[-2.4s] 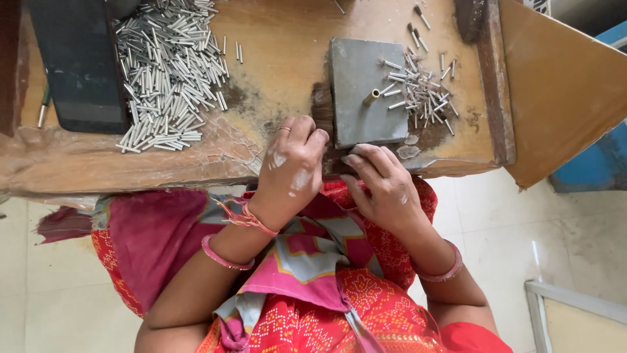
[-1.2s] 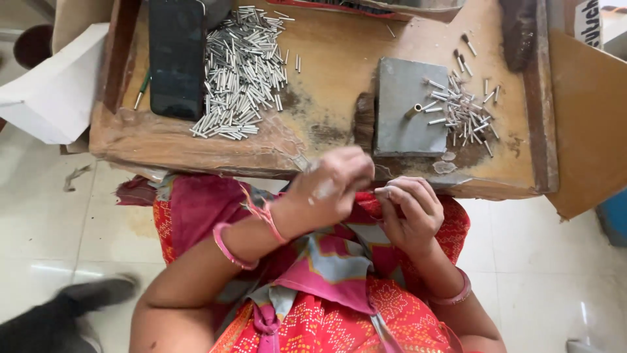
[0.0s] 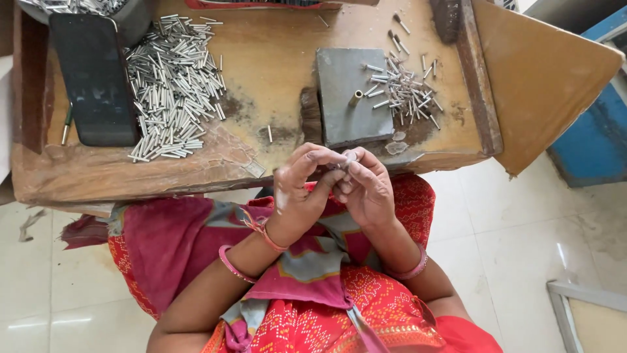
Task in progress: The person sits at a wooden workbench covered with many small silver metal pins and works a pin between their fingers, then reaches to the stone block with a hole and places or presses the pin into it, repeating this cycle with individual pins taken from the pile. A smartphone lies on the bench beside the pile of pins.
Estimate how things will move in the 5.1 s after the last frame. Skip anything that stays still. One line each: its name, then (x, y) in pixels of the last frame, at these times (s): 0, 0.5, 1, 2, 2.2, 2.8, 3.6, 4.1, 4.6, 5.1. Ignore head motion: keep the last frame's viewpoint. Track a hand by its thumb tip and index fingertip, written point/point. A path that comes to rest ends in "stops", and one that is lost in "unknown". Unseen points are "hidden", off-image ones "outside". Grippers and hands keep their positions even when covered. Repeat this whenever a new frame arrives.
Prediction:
small silver metal pin: hidden hidden (346, 181) (346, 186) (343, 181) (347, 182) (352, 187) (355, 166) hidden hidden
left hand: (337, 168)/(339, 160) (336, 192)/(349, 172) (343, 186)/(337, 183) (343, 190)/(336, 187) (340, 186)/(333, 184) (344, 187)/(338, 182) (351, 190)/(341, 191) (353, 171)/(344, 164) (340, 118)/(324, 72) (302, 94)/(298, 88)
right hand: (355, 163)/(351, 163) (358, 186)/(349, 172) (361, 182)/(361, 178) (358, 186)/(359, 181) (354, 186)/(355, 180) (356, 182)/(357, 177) (355, 188)/(361, 184) (365, 160)/(362, 155) (375, 103)/(373, 99) (320, 123)/(318, 114)

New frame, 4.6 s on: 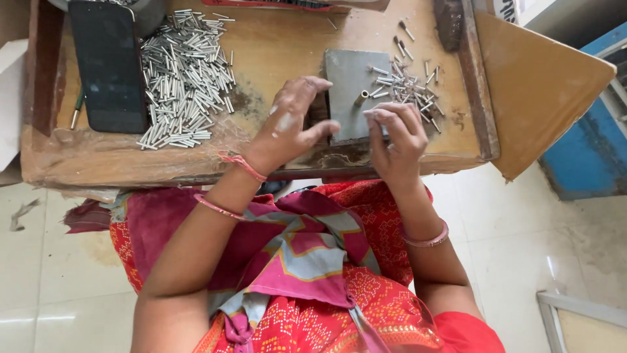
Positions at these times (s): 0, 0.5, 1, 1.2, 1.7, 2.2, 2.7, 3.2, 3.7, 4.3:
small silver metal pin: (275, 139) (275, 139) (275, 139) (275, 139) (275, 139) hidden hidden hidden (333, 199) (349, 197)
left hand: (341, 128)/(327, 84) (305, 104)/(302, 98) (308, 132)/(308, 127) (327, 165)/(333, 135) (335, 172)/(333, 170) (279, 159)/(297, 143) (273, 160)/(282, 149) (330, 182)/(335, 175) (331, 201)/(343, 189) (340, 198)/(333, 196)
right hand: (374, 115)/(373, 111) (321, 132)/(320, 123) (325, 130)/(327, 124) (348, 149)/(349, 145) (335, 190)/(343, 185) (340, 185)/(341, 180) (336, 182)/(338, 179) (348, 178)/(342, 177) (348, 200)/(345, 191) (358, 195)/(356, 190)

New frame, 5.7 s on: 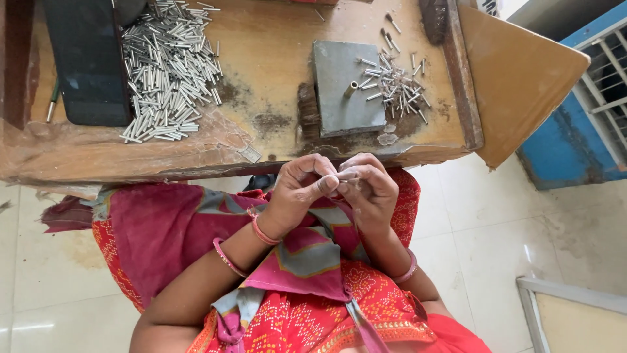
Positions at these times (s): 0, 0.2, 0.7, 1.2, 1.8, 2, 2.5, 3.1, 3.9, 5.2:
left hand: (334, 179)/(331, 183) (338, 175)/(332, 174) (339, 177)/(344, 171) (339, 190)/(342, 188) (335, 185)/(338, 175) (327, 183)/(329, 175) (309, 176)/(309, 161) (315, 168)/(328, 136) (332, 177)/(324, 177) (322, 67)/(322, 60)
right hand: (333, 186)/(339, 177) (347, 176)/(348, 170) (346, 180)/(357, 163) (345, 181)/(351, 180) (347, 182)/(355, 172) (351, 177)/(354, 171) (321, 150)/(323, 145) (330, 169)/(337, 153) (340, 175)/(347, 171) (368, 95)/(370, 94)

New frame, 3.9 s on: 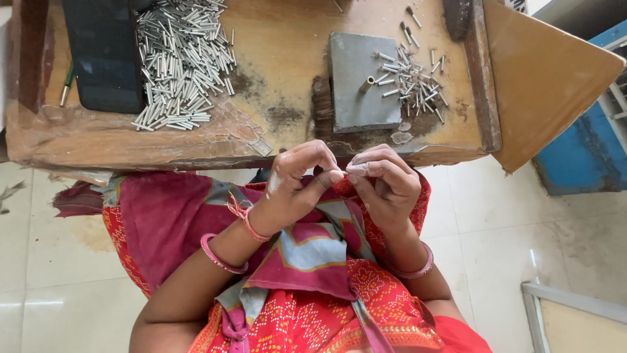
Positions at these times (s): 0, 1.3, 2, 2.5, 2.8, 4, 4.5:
left hand: (339, 174)/(330, 174) (334, 60)/(334, 52) (312, 109)/(314, 91) (321, 120)/(322, 104) (339, 149)/(349, 142) (319, 146)/(315, 147) (231, 97)/(236, 92)
right hand: (347, 173)/(354, 169) (380, 91)/(382, 89) (326, 104)/(329, 95) (344, 117)/(344, 116) (357, 146)/(353, 144) (322, 152)/(325, 144) (334, 145)/(339, 139)

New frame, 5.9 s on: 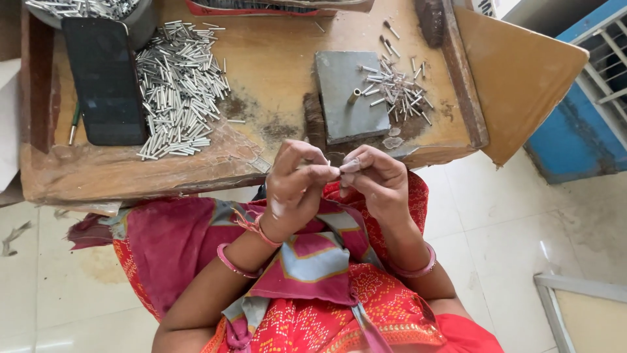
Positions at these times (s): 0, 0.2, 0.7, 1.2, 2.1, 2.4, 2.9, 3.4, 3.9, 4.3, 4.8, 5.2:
small silver metal pin: (339, 171) (337, 169) (337, 174) (336, 176) (334, 169) (335, 174) (322, 163) (309, 151) (321, 166) (326, 170) (322, 164) hidden
left hand: (326, 173)/(333, 170) (332, 175)/(325, 171) (333, 178)/(324, 177) (333, 180)/(324, 179) (331, 174)/(323, 169) (326, 177)/(323, 175) (319, 187)/(326, 184) (304, 158)/(298, 153) (312, 161)/(310, 170) (322, 171)/(313, 171) (319, 163)/(313, 168) (326, 169)/(318, 171)
right hand: (346, 176)/(349, 168) (354, 175)/(352, 171) (351, 175)/(349, 171) (349, 176)/(349, 173) (344, 170)/(342, 156) (341, 175)/(342, 159) (340, 182)/(342, 176) (322, 152)/(321, 141) (326, 167)/(333, 161) (328, 170)/(331, 166) (322, 172)/(325, 164) (332, 164)/(336, 163)

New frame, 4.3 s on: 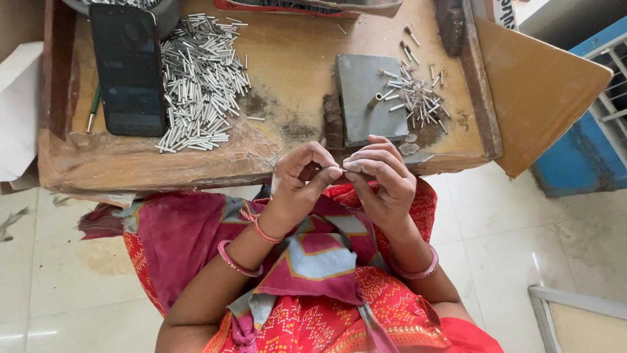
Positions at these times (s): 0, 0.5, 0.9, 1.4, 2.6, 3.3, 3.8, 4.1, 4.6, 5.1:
left hand: (339, 171)/(331, 171) (337, 163)/(331, 169) (342, 171)/(334, 171) (328, 116)/(318, 78) (320, 97)/(320, 98) (327, 131)/(325, 124) (282, 118)/(282, 111) (286, 154)/(303, 134) (320, 178)/(336, 157) (340, 181)/(338, 179)
right hand: (346, 171)/(351, 167) (341, 172)/(344, 164) (349, 166)/(354, 165) (427, 103)/(466, 77) (341, 128)/(339, 120) (347, 123)/(352, 117) (346, 167)/(347, 156) (341, 171)/(343, 159) (348, 168)/(352, 163) (351, 205)/(346, 201)

